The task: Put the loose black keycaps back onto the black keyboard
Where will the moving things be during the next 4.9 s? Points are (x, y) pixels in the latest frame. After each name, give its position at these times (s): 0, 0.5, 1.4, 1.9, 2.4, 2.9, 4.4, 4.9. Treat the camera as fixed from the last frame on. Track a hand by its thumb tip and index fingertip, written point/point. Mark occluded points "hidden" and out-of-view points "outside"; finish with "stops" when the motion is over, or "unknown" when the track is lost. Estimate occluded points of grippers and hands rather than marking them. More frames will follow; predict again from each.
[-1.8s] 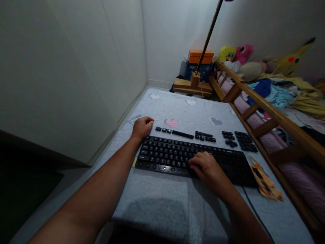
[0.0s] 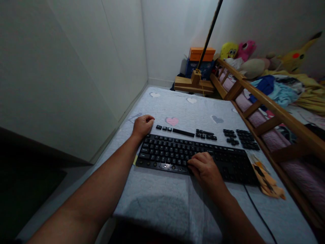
small black keycap: (198, 130) (198, 130) (198, 130) (197, 130) (197, 130) (203, 135) (196, 164) (195, 164)
right hand: (190, 163)/(186, 167) (190, 164)/(188, 170) (204, 130)/(201, 130) (200, 131)/(197, 129) (199, 131)/(196, 131) (207, 138)/(204, 136) (197, 162)/(195, 164) (196, 162)/(194, 165)

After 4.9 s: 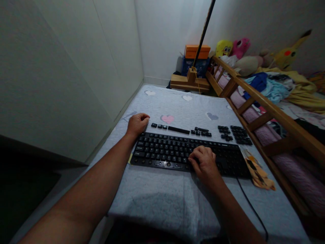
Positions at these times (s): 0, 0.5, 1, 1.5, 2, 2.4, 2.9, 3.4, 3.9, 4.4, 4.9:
small black keycap: (196, 128) (196, 128) (196, 128) (196, 128) (196, 129) (196, 129) (202, 142) (196, 161) stops
right hand: (191, 158)/(189, 161) (191, 158)/(189, 161) (189, 158)/(188, 161) (204, 136)/(202, 136) (197, 128)/(197, 127) (197, 129)/(196, 129) (203, 143)/(201, 141) (199, 161)/(194, 159) (197, 161)/(193, 161) stops

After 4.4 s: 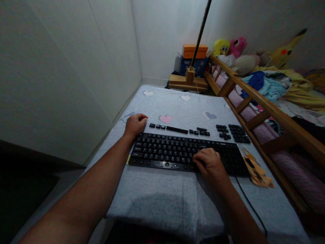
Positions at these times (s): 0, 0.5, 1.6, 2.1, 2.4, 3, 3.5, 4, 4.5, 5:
long black keycap: (202, 129) (202, 129) (202, 129) (202, 129) (202, 129) (202, 129) (203, 125) (209, 136) (211, 138) (210, 139)
right hand: (195, 159)/(193, 162) (196, 159)/(193, 163) (195, 159)/(193, 163) (210, 140)/(207, 140) (208, 130)/(205, 129) (204, 130)/(201, 130) (205, 127)/(203, 128) (209, 138)/(206, 134) (212, 141)/(207, 136) (211, 142)/(204, 136)

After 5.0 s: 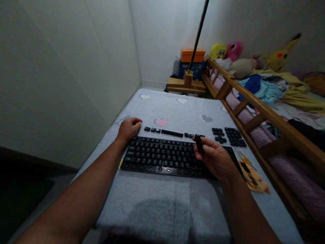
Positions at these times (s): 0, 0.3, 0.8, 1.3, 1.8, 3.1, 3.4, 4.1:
long black keycap: (199, 144) (199, 144) (197, 145) (196, 146) (206, 146) (198, 168) stops
right hand: (203, 146)/(197, 140) (203, 146)/(196, 140) (201, 147)/(195, 142) (200, 147)/(193, 144) (207, 150)/(204, 143) (201, 173)/(199, 172) (200, 173)/(199, 172) (200, 168)/(197, 167)

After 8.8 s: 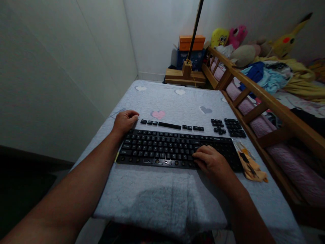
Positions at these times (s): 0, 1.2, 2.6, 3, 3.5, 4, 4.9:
slightly wide black keycap: (144, 121) (144, 121) (144, 121) (144, 121) (144, 121) (144, 121) (124, 152)
left hand: (137, 118)/(139, 116) (138, 118)/(139, 116) (138, 117)/(139, 117) (138, 117)/(139, 116) (140, 118)/(140, 117) (141, 124)/(144, 121) (118, 155)/(124, 151)
right hand: (197, 159)/(192, 160) (201, 161)/(191, 162) (201, 159)/(195, 160) (204, 158)/(199, 158) (216, 151)/(212, 151) (213, 152)/(209, 152) (211, 153)/(208, 153)

